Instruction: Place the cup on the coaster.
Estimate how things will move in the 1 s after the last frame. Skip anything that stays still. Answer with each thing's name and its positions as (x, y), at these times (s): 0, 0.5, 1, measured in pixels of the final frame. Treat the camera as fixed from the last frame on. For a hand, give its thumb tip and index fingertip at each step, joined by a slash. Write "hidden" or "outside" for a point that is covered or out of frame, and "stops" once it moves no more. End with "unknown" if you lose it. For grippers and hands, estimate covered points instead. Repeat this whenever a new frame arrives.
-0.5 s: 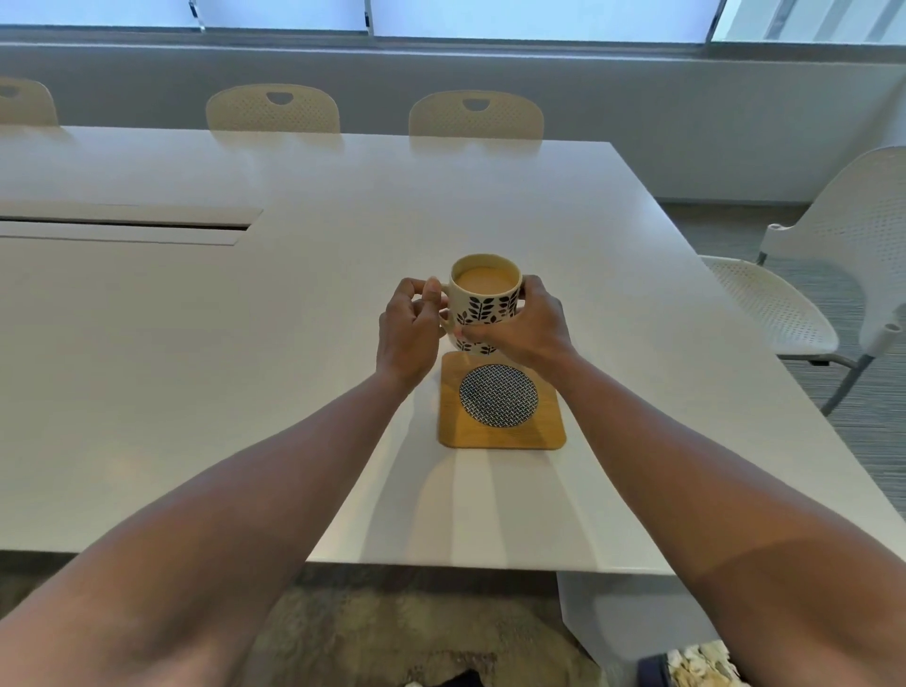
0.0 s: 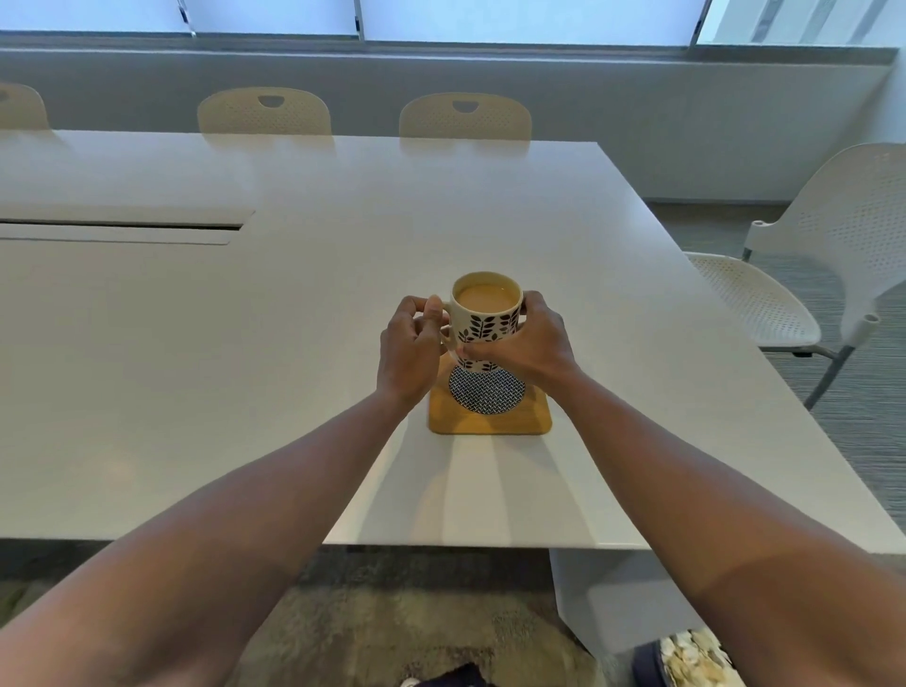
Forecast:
leaf-patterned mug of tea: (486, 319) (492, 344) (492, 354)
left hand: (434, 296)/(444, 309) (440, 321)/(450, 334) (441, 331)/(451, 344)
right hand: (457, 347)/(506, 302) (463, 370)/(513, 326) (463, 381)/(512, 332)

